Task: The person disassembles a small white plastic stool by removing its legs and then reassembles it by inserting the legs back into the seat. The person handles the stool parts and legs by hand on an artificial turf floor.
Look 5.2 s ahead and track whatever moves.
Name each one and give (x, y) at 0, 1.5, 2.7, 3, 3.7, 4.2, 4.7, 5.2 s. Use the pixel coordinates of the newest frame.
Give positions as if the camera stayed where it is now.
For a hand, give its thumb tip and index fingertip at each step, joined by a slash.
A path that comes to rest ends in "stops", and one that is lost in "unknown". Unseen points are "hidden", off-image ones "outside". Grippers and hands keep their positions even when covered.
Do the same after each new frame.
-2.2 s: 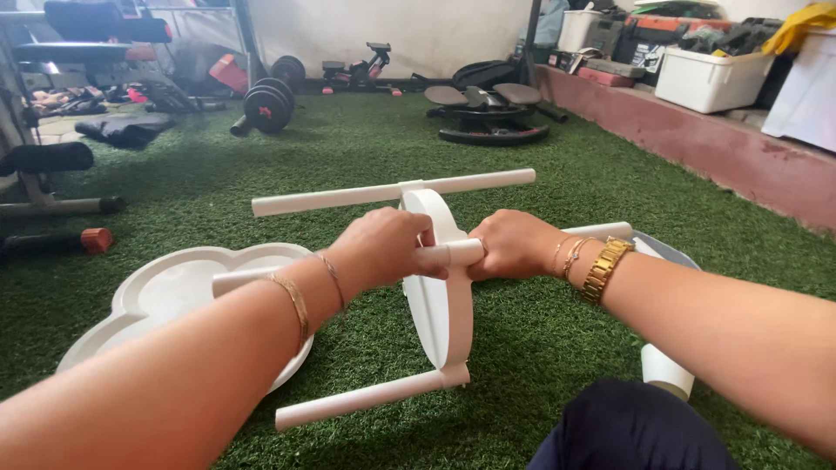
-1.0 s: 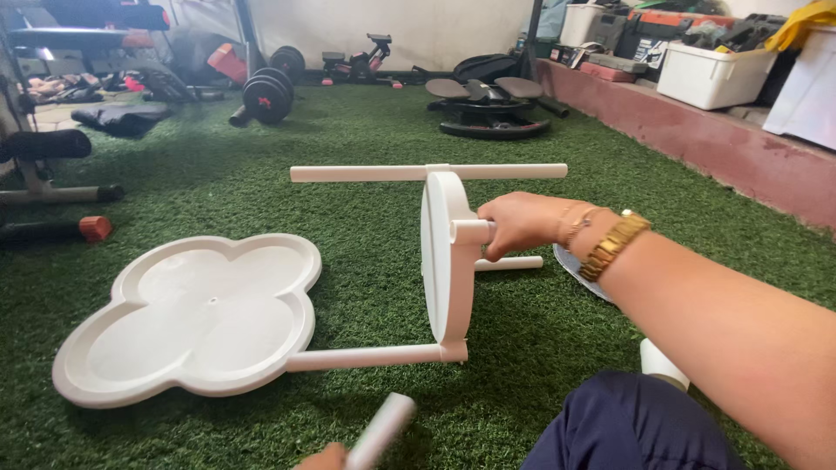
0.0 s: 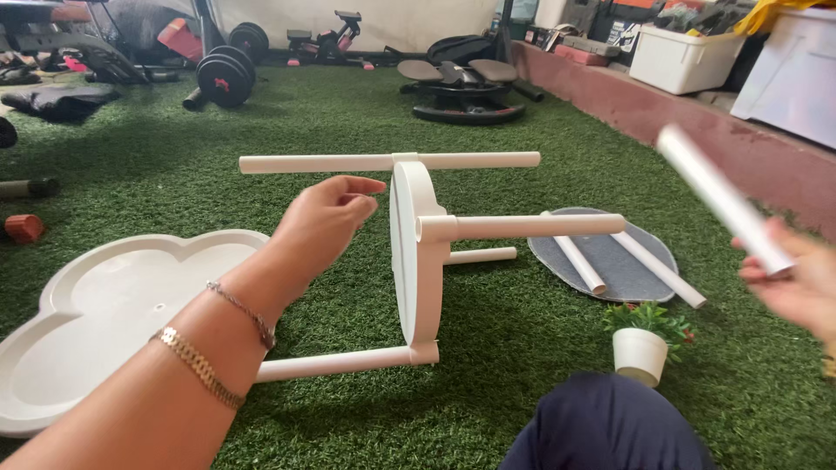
round white stool seat: (417, 258) (428, 287) (423, 316) (416, 296) (381, 330) (386, 331) (391, 306) (411, 286)
white plastic tube leg: (725, 200) (624, 296) stops
white plastic tube leg: (316, 163) (289, 172) (286, 216) (233, 267) (436, 271) (440, 236) (417, 236) (684, 189)
white plastic tube leg: (539, 226) (590, 339) (591, 333) (558, 355) (544, 364) (541, 358) (504, 353) (530, 314)
white plastic tube leg: (479, 161) (503, 158) (538, 131) (562, 157) (529, 171) (508, 180) (474, 168) (464, 158)
white plastic tube leg: (481, 256) (492, 228) hidden hidden (465, 238) (464, 229) (439, 217) (432, 210)
white plastic tube leg: (333, 363) (325, 389) (319, 396) (286, 355) (294, 393) (325, 390) (326, 383) (344, 376)
left hand: (366, 206)/(375, 198) (381, 177)/(367, 163) (403, 190)/(394, 205) (339, 157)/(354, 197) (425, 140)/(435, 176) (413, 128)/(419, 159) (372, 130)/(388, 160) (396, 180)/(369, 138)
right hand: (773, 223)/(753, 227) (419, 175)/(459, 182) (423, 191)/(457, 164) (437, 187)/(470, 169) (417, 180)/(420, 177) (440, 152)/(449, 147) (459, 328)/(463, 283) (671, 246)/(657, 248)

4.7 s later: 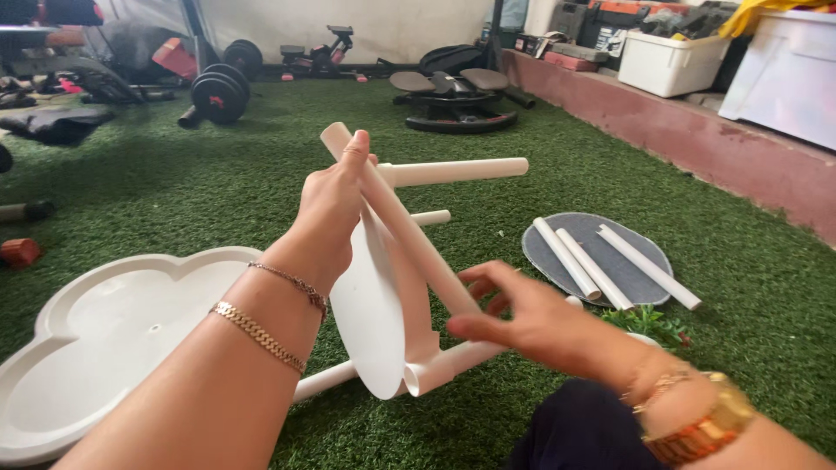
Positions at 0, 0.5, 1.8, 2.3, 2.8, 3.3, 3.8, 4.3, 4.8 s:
round white stool seat: (379, 298) (382, 285) (365, 271) (336, 240) (311, 307) (320, 310) (323, 303) (295, 310) (299, 338)
white plastic tube leg: (405, 235) (663, 184) (644, 285) stops
white plastic tube leg: (494, 346) (520, 306) (485, 299) (479, 269) (456, 267) (456, 247) (452, 243) (422, 238) (445, 247)
white plastic tube leg: (460, 170) (447, 160) (432, 159) (419, 177) (399, 181) (400, 187) (406, 175) (396, 191) (407, 214)
white plastic tube leg: (428, 218) (420, 212) (413, 218) (408, 241) (403, 270) (395, 309) (400, 289) (383, 313) (403, 344)
white plastic tube leg: (321, 381) (333, 379) (309, 383) (175, 425) (148, 465) outside (255, 435) (180, 458) outside
left hand: (360, 137)/(377, 165) (386, 185)/(358, 145) (354, 185)/(340, 145) (391, 266)/(313, 213) (336, 288)/(310, 257) (344, 261)/(320, 234) (333, 263)/(312, 238) (304, 257)/(280, 227) (306, 261)/(282, 238)
right hand: (451, 325)/(454, 282) (654, 240)/(642, 243) (458, 328)/(449, 294) (382, 284)/(401, 278) (355, 284)/(370, 275) (362, 264)/(393, 246) (413, 256)/(456, 234) (449, 252)/(475, 233) (496, 233)/(495, 261)

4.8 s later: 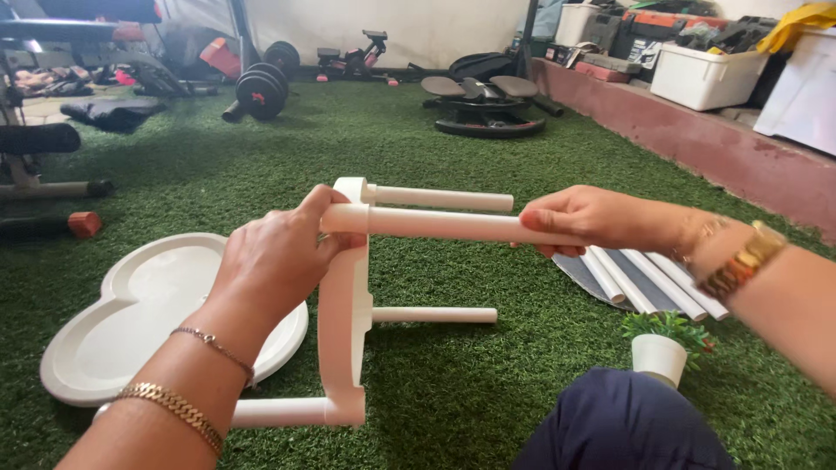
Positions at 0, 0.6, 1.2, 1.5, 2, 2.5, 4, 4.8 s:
round white stool seat: (344, 303) (329, 278) (351, 250) (354, 236) (342, 192) (361, 206) (352, 273) (354, 288)
white plastic tube leg: (477, 227) (645, 222) (635, 266) (637, 268) (645, 284) stops
white plastic tube leg: (443, 198) (409, 179) (434, 156) (443, 145) (447, 105) (458, 113) (478, 255) (485, 246)
white plastic tube leg: (434, 315) (417, 292) (439, 265) (433, 249) (430, 210) (454, 150) (453, 168) (450, 191)
white plastic tube leg: (242, 414) (265, 409) (282, 367) (286, 343) (206, 306) (293, 267) hidden (238, 288)
left hand: (353, 235)/(332, 215) (323, 200)/(306, 185) (348, 179)/(326, 155) (359, 175)/(340, 151) (356, 222)/(333, 179) (350, 271)/(283, 213) (357, 262)/(354, 237) (350, 257)/(356, 227)
right hand: (522, 219)/(519, 247) (668, 262)/(664, 250) (649, 288)/(656, 291) (577, 233)/(575, 234) (440, 133)/(439, 91) (445, 134)/(437, 127) (406, 270)/(436, 244) (447, 273)/(489, 252)

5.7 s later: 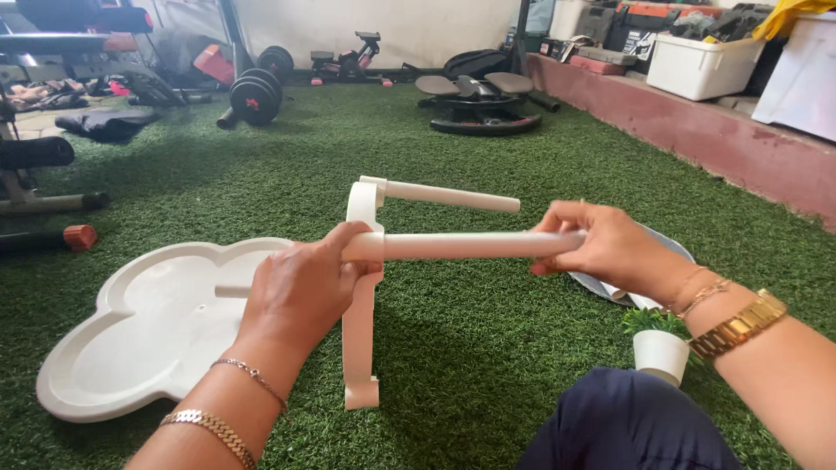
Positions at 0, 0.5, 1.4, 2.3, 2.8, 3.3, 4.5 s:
round white stool seat: (361, 294) (356, 288) (365, 269) (390, 309) (377, 338) (330, 314) (338, 327)
white plastic tube leg: (483, 244) (548, 268) (648, 256) hidden hidden hidden hidden
white plastic tube leg: (452, 197) (450, 187) (453, 157) (445, 191) (459, 199) (449, 244) (462, 250)
white plastic tube leg: (238, 291) (234, 291) (240, 290) (295, 299) (219, 303) (230, 196) (255, 206)
left hand: (357, 260)/(358, 227) (347, 260)/(352, 226) (363, 247)/(359, 215) (396, 366)/(367, 310) (382, 228)/(355, 206) (368, 217)/(359, 191) (369, 252)/(366, 217)
right hand: (548, 268)/(546, 252) (616, 270)/(610, 255) (700, 264)/(707, 263) (498, 163)/(480, 178) (511, 166)/(504, 172) (455, 178)/(453, 192) (469, 239)/(466, 272)

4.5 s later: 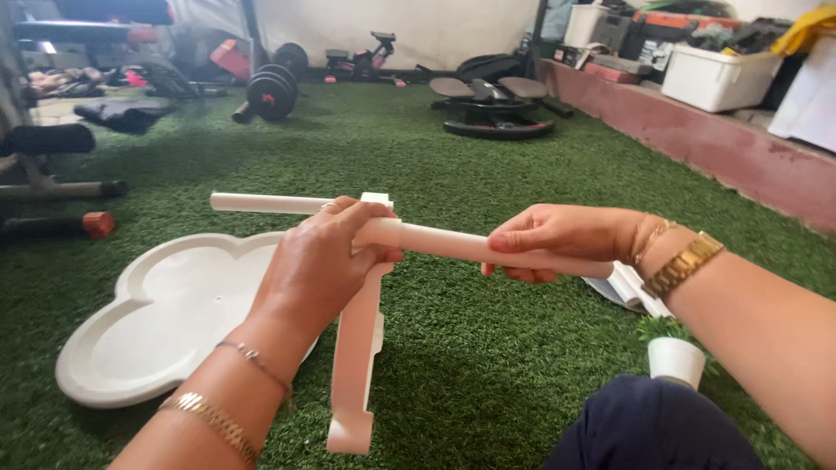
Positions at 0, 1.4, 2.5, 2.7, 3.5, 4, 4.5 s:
round white stool seat: (359, 326) (372, 296) (466, 268) (444, 230) (418, 285) stops
white plastic tube leg: (503, 251) (712, 274) (780, 286) (780, 286) (807, 311) (813, 317) (653, 216)
white plastic tube leg: (277, 204) (244, 231) (391, 171) (426, 113) (412, 180) stops
left hand: (392, 252)/(389, 217) (383, 207)/(367, 183) (438, 243)/(425, 228) (352, 293)/(336, 278) (351, 356)/(345, 346) (313, 345)/(311, 339) (305, 341)/(304, 336)
right hand: (491, 241)/(485, 275) (719, 302)/(728, 299) (493, 254)/(491, 250) (492, 241)/(483, 241) (646, 283)/(662, 285) (767, 311)/(782, 315) (674, 265)/(674, 263)

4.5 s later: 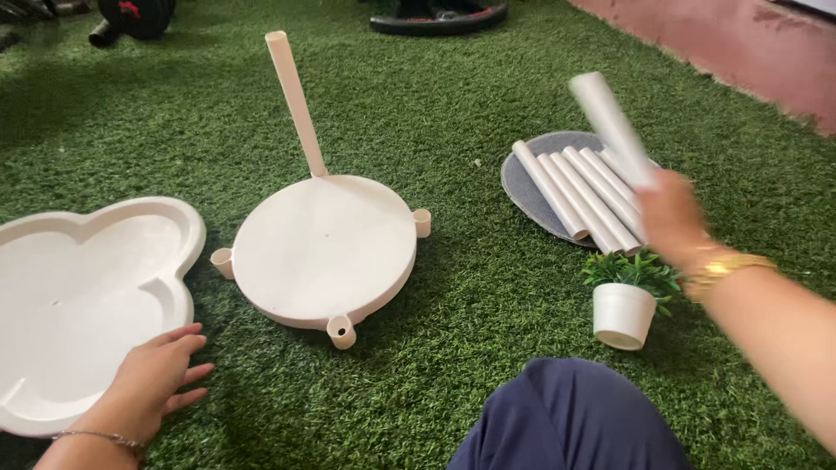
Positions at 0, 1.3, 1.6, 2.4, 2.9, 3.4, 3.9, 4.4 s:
white plastic tube leg: (619, 137) (553, 204) stops
small flower plant in white pot: (626, 302) (664, 342) (734, 295) (696, 303) (711, 320) (704, 316) (712, 325) (712, 325)
left hand: (198, 341)/(203, 330) (100, 405)/(118, 386) (116, 400)/(133, 379) (110, 398)/(129, 377) (113, 393)/(132, 372) (108, 369)/(120, 366) outside/(7, 238) outside/(69, 294)
right hand: (645, 193)/(645, 189) (648, 305)/(656, 329) (741, 255)/(823, 314) (662, 307)/(755, 309) (666, 327)/(710, 308) (653, 330)/(704, 289) (629, 148)/(625, 161) (378, 202)/(375, 227)

